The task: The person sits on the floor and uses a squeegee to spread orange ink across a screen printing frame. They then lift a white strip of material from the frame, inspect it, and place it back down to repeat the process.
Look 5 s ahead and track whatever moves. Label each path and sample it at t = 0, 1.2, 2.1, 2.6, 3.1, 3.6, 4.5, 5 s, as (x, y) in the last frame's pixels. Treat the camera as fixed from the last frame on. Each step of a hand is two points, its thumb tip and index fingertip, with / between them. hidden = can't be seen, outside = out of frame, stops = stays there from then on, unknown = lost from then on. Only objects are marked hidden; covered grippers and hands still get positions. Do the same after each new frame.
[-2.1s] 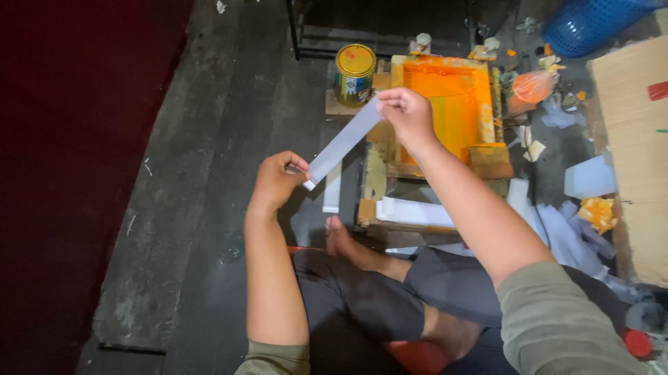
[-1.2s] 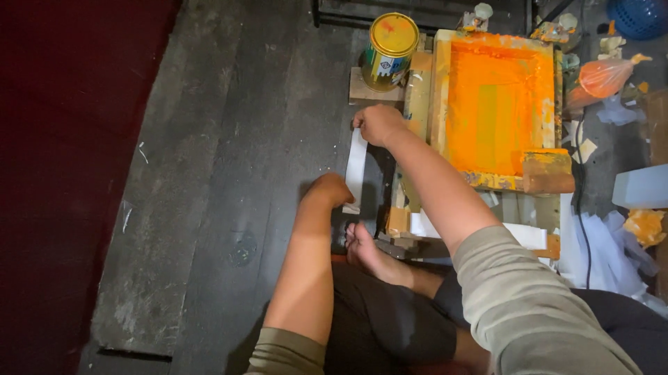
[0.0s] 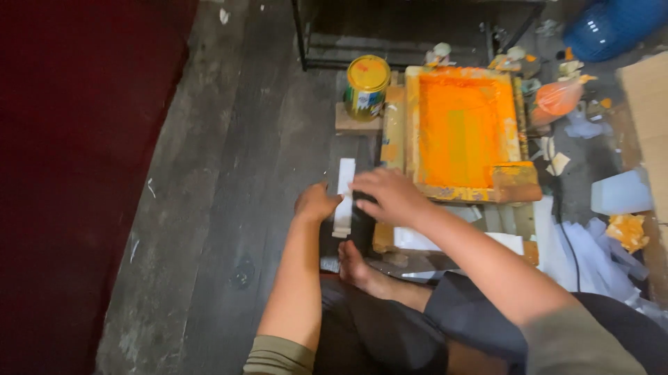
translucent white strip: (428, 240) (546, 267) (554, 271) (590, 268) (613, 227) (588, 198) (647, 219) outside
left hand: (344, 197)/(328, 187) (437, 253)/(437, 226) (443, 254)/(442, 232) (448, 249)/(449, 225) (455, 212)/(446, 200) (443, 200)/(440, 191) (461, 208)/(460, 202) (484, 213)/(482, 211)
right hand: (362, 204)/(350, 190) (498, 260)/(488, 235) (501, 259)/(491, 239) (518, 252)/(505, 228) (530, 222)/(534, 195) (534, 188)/(524, 176) (495, 219)/(480, 197) (494, 215)/(480, 200)

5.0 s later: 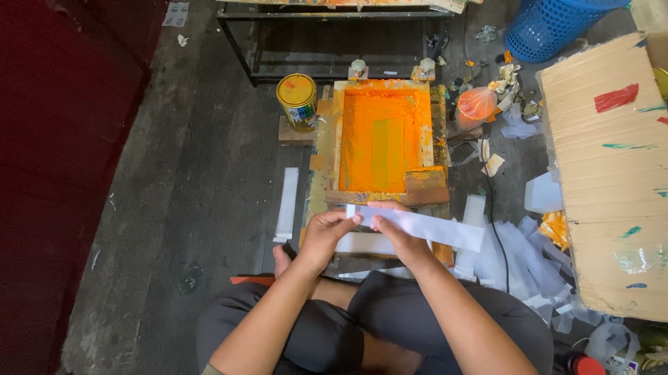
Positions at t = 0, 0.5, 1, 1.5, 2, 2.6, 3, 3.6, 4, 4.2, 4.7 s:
translucent white strip: (415, 225) (374, 203) (347, 193) (347, 190) (344, 197) (319, 227) (321, 221) (361, 198) (365, 196) (367, 196) (367, 188)
left hand: (362, 218)/(362, 216) (323, 195)/(325, 197) (299, 187)/(301, 192) (298, 187)/(300, 192) (309, 194)/(322, 179) (367, 228)/(368, 220) (361, 211)/(349, 213) (322, 196)/(324, 198) (320, 191)/(316, 189) (319, 191)/(315, 188) (312, 195)/(315, 187)
right hand: (372, 220)/(368, 206) (391, 206)/(387, 195) (402, 198)/(394, 187) (406, 197)/(400, 191) (405, 198)/(397, 190) (367, 224)/(358, 216) (383, 213)/(376, 205) (422, 197)/(418, 187) stops

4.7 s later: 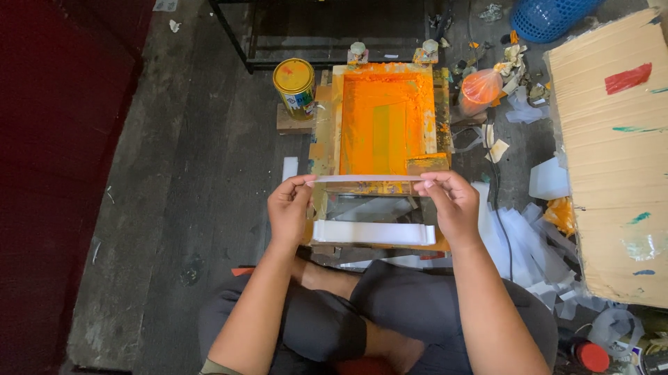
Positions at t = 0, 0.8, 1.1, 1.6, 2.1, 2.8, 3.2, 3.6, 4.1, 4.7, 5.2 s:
translucent white strip: (367, 178) (377, 179) (384, 181) (417, 207) (419, 206) (370, 194) (351, 190) (350, 190) (333, 197) (325, 212) (340, 197)
left hand: (311, 185)/(314, 178) (324, 186)/(317, 172) (332, 191)/(325, 177) (368, 217)/(363, 199) (371, 218)/(369, 206) (317, 182)/(312, 180) (304, 179)/(297, 176) (299, 179)/(292, 180) (343, 200)/(350, 179) (367, 212)/(363, 206) (330, 184)/(329, 185)
right hand: (426, 182)/(422, 175) (423, 183)/(431, 176) (433, 185)/(423, 165) (381, 210)/(375, 190) (375, 211)/(371, 199) (397, 195)/(396, 182) (400, 193)/(397, 180) (399, 194)/(397, 182) (388, 201)/(386, 191) (371, 214)/(367, 203) (397, 197)/(393, 187)

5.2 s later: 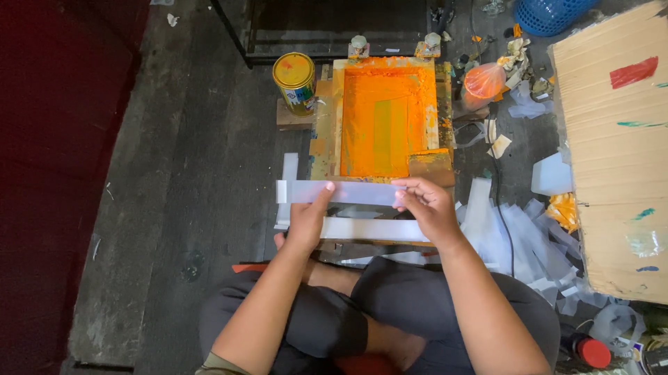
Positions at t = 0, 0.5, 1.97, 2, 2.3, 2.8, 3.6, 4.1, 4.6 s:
translucent white strip: (340, 193) (350, 183) (417, 207) (417, 209) (411, 213) (403, 204) hidden (418, 257) (403, 140)
orange-inked wooden screen printing frame: (385, 122) (385, 122) (385, 122) (385, 122) (385, 122) (385, 122) (383, 125) (392, 93) (395, 77)
left hand: (330, 180)/(329, 180) (311, 173)/(314, 171) (384, 252)/(386, 239) (386, 254)/(388, 243) (392, 264)/(400, 251) (388, 257)/(394, 244) (355, 260)/(366, 242) (361, 223)/(376, 208) (368, 191)/(376, 172)
right hand: (398, 193)/(394, 183) (409, 185)/(404, 174) (442, 168)/(456, 155) (442, 168)/(455, 155) (425, 171)/(430, 165) (420, 174)/(425, 152) (407, 192)/(408, 166) (419, 137)/(412, 123) (421, 126)/(412, 112)

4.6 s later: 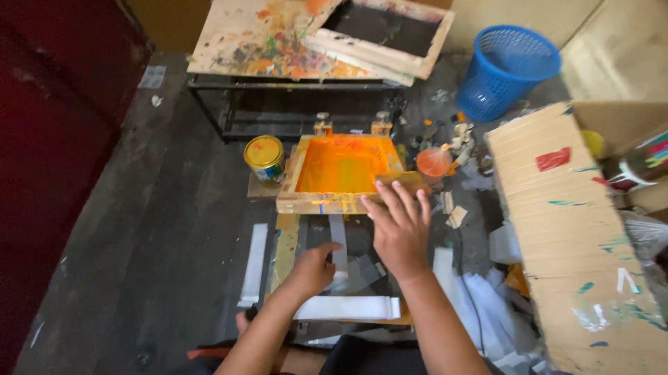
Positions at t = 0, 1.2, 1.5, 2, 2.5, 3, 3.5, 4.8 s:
orange-inked wooden screen printing frame: (344, 170) (346, 172) (345, 172) (347, 182) (346, 194) (346, 202) stops
wooden squeegee: (402, 182) (402, 182) (402, 182) (402, 182) (402, 182) (376, 246) (363, 237) (344, 200)
left hand: (332, 266)/(339, 247) (360, 282)/(347, 254) (358, 282)/(348, 257) (322, 236)/(305, 210) (324, 254)/(313, 220) (322, 268)/(315, 235) (328, 266)/(313, 224) (331, 277)/(313, 229)
right hand: (371, 211)/(362, 199) (373, 214)/(365, 204) (372, 215)/(365, 205) (370, 233)/(374, 206) (369, 257)/(375, 215) (369, 272)/(367, 229) (359, 237)/(355, 230) (349, 210)/(340, 196)

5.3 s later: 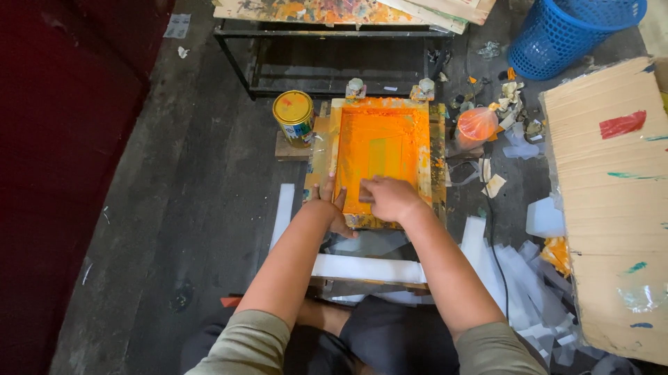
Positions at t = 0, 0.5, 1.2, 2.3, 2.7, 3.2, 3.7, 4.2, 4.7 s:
wooden squeegee: (369, 192) (378, 161) (372, 210) (373, 207) (378, 161) (375, 180) (383, 192) (381, 164) (384, 214)
left hand: (358, 240)/(344, 190) (359, 240)/(344, 190) (358, 240)/(344, 190) (359, 240)/(345, 190) (365, 222)/(345, 185) (363, 219)/(344, 185) (366, 213)/(339, 180) (359, 181)/(341, 154) (351, 207)/(336, 183)
right hand: (373, 201)/(364, 184) (382, 175)/(375, 153) (376, 213)/(368, 205) (378, 214)/(365, 196) (381, 177)/(372, 163) (380, 191)/(369, 170) (381, 196)/(372, 185) (379, 184)/(369, 160) (378, 214)/(374, 209)

